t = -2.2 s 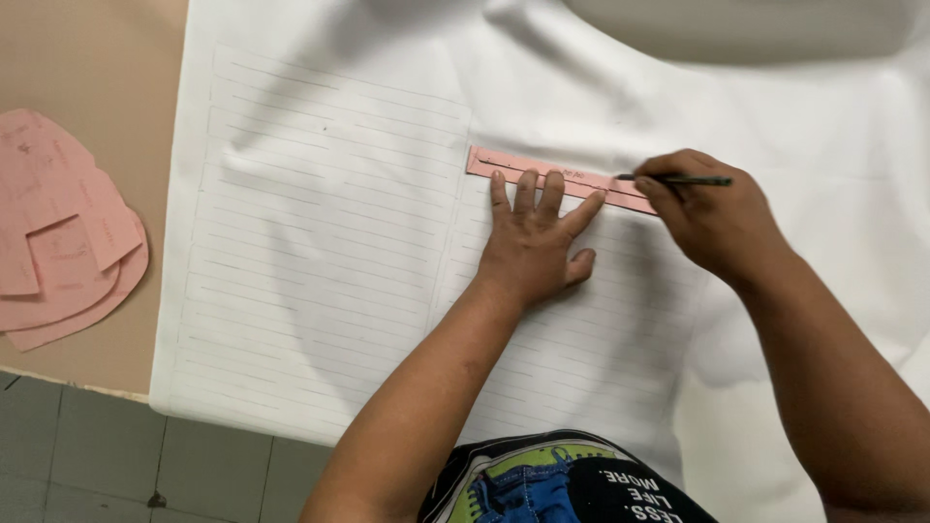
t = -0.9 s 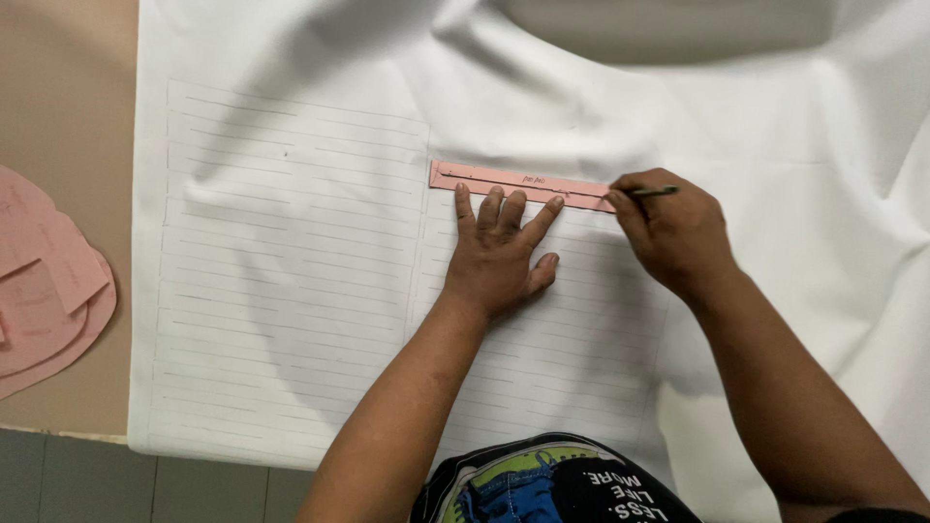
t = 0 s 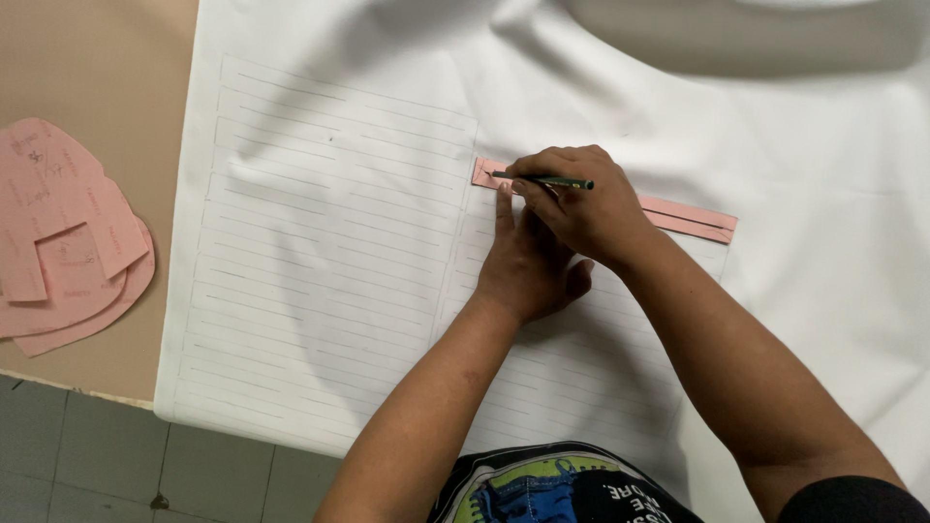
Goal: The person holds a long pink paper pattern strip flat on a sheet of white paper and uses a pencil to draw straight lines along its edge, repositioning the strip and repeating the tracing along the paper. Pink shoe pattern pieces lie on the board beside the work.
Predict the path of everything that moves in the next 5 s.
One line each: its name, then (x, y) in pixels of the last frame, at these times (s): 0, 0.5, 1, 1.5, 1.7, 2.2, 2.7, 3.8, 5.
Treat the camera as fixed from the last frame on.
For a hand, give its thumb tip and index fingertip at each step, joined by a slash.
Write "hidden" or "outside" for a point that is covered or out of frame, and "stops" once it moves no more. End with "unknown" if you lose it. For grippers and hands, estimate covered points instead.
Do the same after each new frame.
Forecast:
long pink paper pattern strip: (604, 200) (600, 200) (609, 171) (611, 168) (609, 171) (606, 172) (606, 172) (641, 179) (602, 173)
dark pencil: (541, 179) (716, 181) (738, 179) (751, 179) (758, 180) (765, 179) (765, 179) (520, 102) (814, 207)
left hand: (584, 269)/(584, 212) (585, 262)/(599, 204) (595, 238)/(606, 176) (594, 237)/(600, 172) (592, 238)/(598, 173) (589, 237)/(593, 174) (589, 237)/(593, 174) (595, 237)/(589, 172) (604, 233)/(616, 173)
right hand: (515, 184)/(518, 175) (678, 181)/(666, 185) (703, 207)/(738, 194) (709, 205)/(754, 198) (727, 204)/(748, 199) (735, 209)/(745, 203) (736, 210)/(745, 203) (491, 121)/(495, 119) (777, 203)/(784, 200)

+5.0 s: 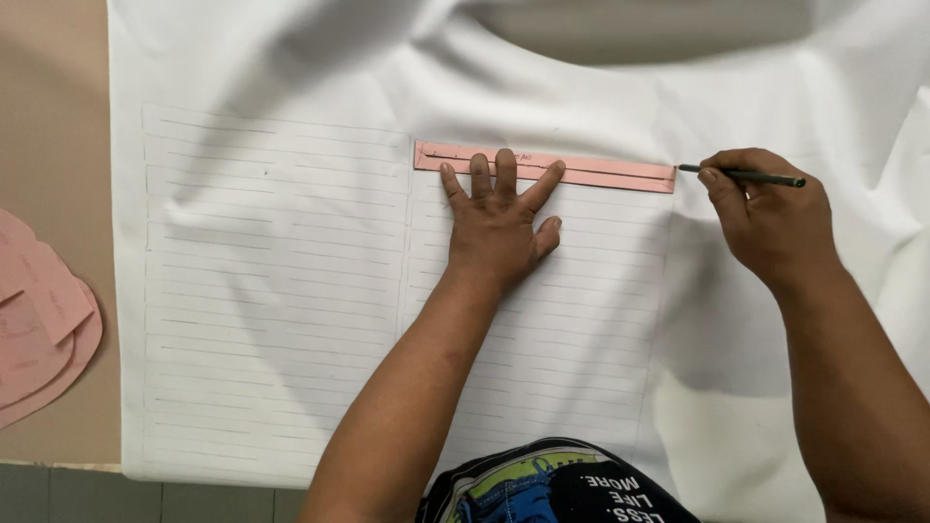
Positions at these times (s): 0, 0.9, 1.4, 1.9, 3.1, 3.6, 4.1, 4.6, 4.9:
long pink paper pattern strip: (543, 167) (548, 168) (549, 168) (550, 169) (551, 167) (554, 163) (562, 124) (604, 329) (618, 352)
dark pencil: (741, 174) (711, 175) (611, 151) (639, 154) (662, 119) (654, 174) (654, 168) (679, 389) (700, 428)
left hand: (554, 225)/(557, 165) (556, 227)/(535, 175) (555, 224)/(539, 172) (552, 223)/(540, 169) (541, 217)/(535, 171) (544, 235)/(542, 175) (434, 392)/(411, 347) (433, 389)/(409, 339) (439, 395)/(408, 341)
right hand: (707, 175)/(714, 171) (679, 172)/(685, 178) (584, 158)/(594, 159) (599, 152)/(602, 147) (650, 139)/(644, 137) (638, 183)/(663, 155) (630, 169)/(655, 140) (660, 409)/(687, 382) (669, 432)/(701, 406)

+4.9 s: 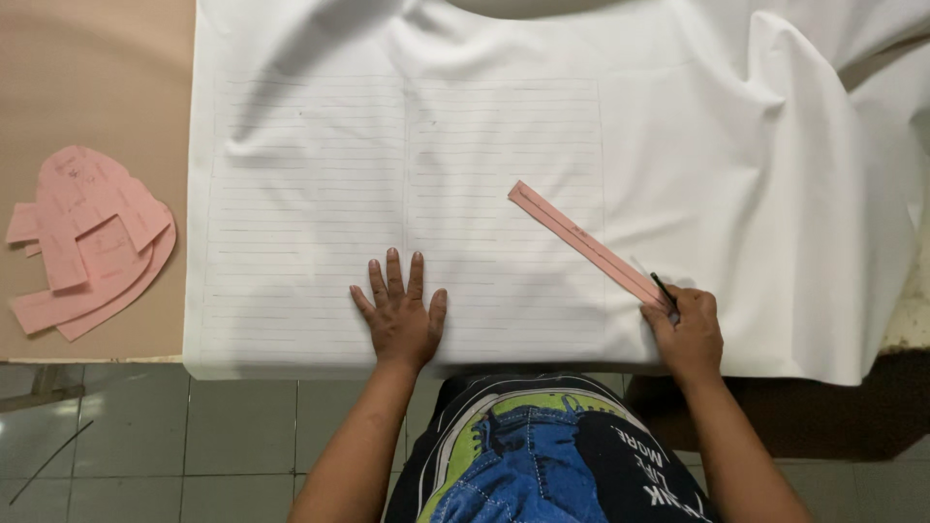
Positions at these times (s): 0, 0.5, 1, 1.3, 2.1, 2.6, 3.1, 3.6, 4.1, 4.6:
long pink paper pattern strip: (590, 248) (587, 251) (584, 264) (590, 263) (661, 214) (617, 208) (654, 210) (485, 240) (314, 188) (298, 187)
dark pencil: (666, 296) (672, 293) (660, 314) (666, 312) (713, 292) (688, 280) (713, 284) (597, 251) (412, 155) (399, 143)
large white sheet with pencil lines: (545, 163) (543, 175) (549, 176) (558, 173) (557, 193) (548, 217) (542, 217) (530, 191) (494, 171) (494, 171)
left hand: (447, 287)/(418, 242) (438, 288)/(417, 241) (441, 285)/(425, 240) (467, 303)/(443, 258) (436, 316)/(412, 269) (392, 316)/(370, 271) (386, 335)/(366, 294) (343, 306)/(333, 261) (293, 252)/(277, 205) (298, 230)/(280, 185)
right hand: (640, 303)/(664, 280) (632, 300)/(659, 278) (639, 313)/(656, 289) (650, 319)/(668, 297) (686, 295)/(708, 300) (664, 294)/(680, 300) (684, 295)/(706, 301) (563, 274)/(579, 267) (385, 182)/(401, 180) (382, 175)/(395, 170)

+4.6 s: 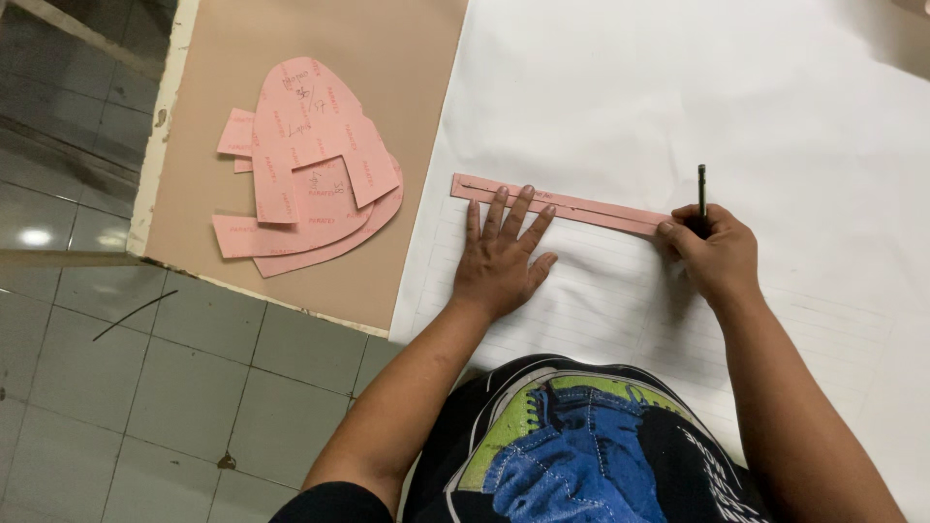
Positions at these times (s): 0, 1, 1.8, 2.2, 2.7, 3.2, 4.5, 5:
dark pencil: (702, 199) (681, 224) (683, 221) (681, 224) (689, 232) (642, 173) (613, 210) (720, 251)
left hand: (555, 257)/(553, 204) (548, 259)/(539, 212) (545, 257)/(537, 208) (546, 257)/(539, 207) (559, 262)/(569, 223) (562, 262)/(573, 220) (562, 256)/(574, 213) (560, 263)/(581, 221)
right hand: (665, 226)/(675, 222) (653, 252)/(662, 233) (653, 251)/(666, 237) (653, 252)/(664, 236) (668, 251)/(671, 239) (622, 174)/(620, 179) (596, 215)/(598, 207) (697, 251)/(704, 244)

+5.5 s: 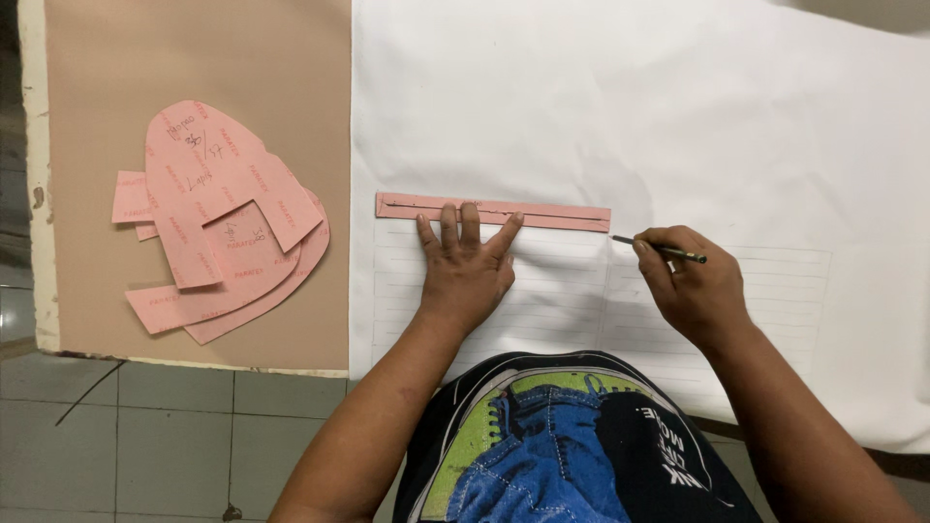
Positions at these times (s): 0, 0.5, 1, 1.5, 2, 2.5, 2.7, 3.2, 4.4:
long pink paper pattern strip: (493, 212) (492, 212) (473, 209) (497, 211) (495, 211) (499, 183) (500, 184) (498, 185) (474, 180)
dark pencil: (660, 248) (625, 221) (488, 199) (425, 206) (546, 200) (635, 187) (639, 185) (632, 187) (451, 137)
left hand: (506, 261)/(516, 215) (508, 263)/(504, 218) (507, 266)/(498, 223) (505, 262)/(484, 210) (510, 266)/(501, 218) (515, 246)/(503, 191) (513, 246)/(502, 191) (511, 248)/(497, 191) (513, 248)/(497, 200)
right hand: (639, 247)/(646, 242) (603, 222)/(609, 218) (474, 205)/(471, 192) (417, 217)/(411, 203) (530, 203)/(536, 199) (606, 210)/(630, 179) (610, 206)/(627, 184) (607, 206)/(617, 187) (437, 144)/(440, 132)

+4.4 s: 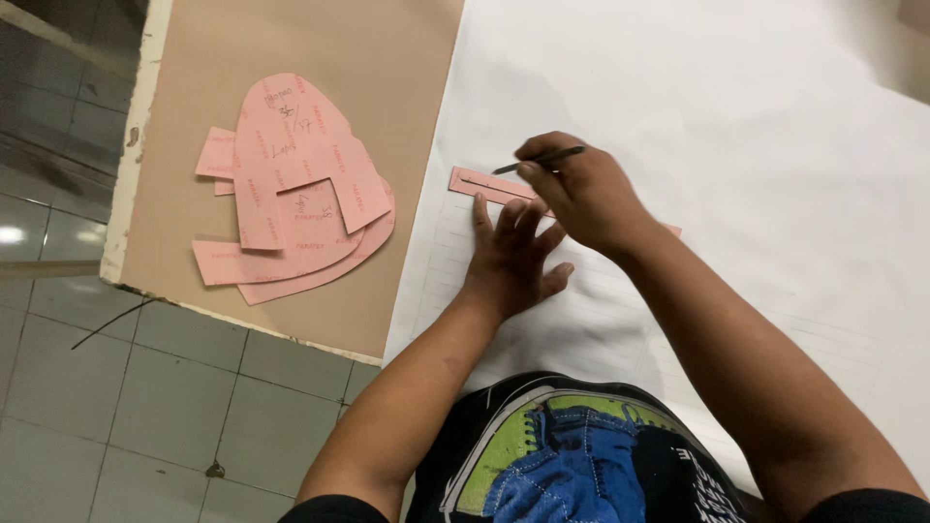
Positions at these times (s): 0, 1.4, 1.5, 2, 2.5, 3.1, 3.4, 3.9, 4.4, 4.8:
long pink paper pattern strip: (541, 202) (566, 212) (565, 212) (567, 212) (566, 209) (574, 212) (569, 212) (574, 196) (574, 185) (572, 186)
dark pencil: (539, 160) (745, 247) (745, 250) (740, 261) (596, 209) (515, 193) (606, 206) (692, 227) (701, 214) (702, 215)
left hand: (566, 273)/(560, 225) (571, 275)/(580, 220) (570, 275)/(581, 220) (571, 274)/(577, 220) (570, 270)/(568, 224) (558, 268)/(560, 204) (569, 266)/(572, 221) (573, 260)/(574, 204) (572, 248)/(570, 191) (570, 248)/(563, 193)
right hand: (525, 164)/(528, 153) (722, 248)/(732, 241) (723, 249)/(732, 244) (717, 257)/(721, 251) (580, 213)/(586, 208) (508, 199)/(506, 190) (591, 210)/(596, 207) (671, 245)/(682, 217) (681, 227)/(692, 206) (679, 227)/(690, 207)

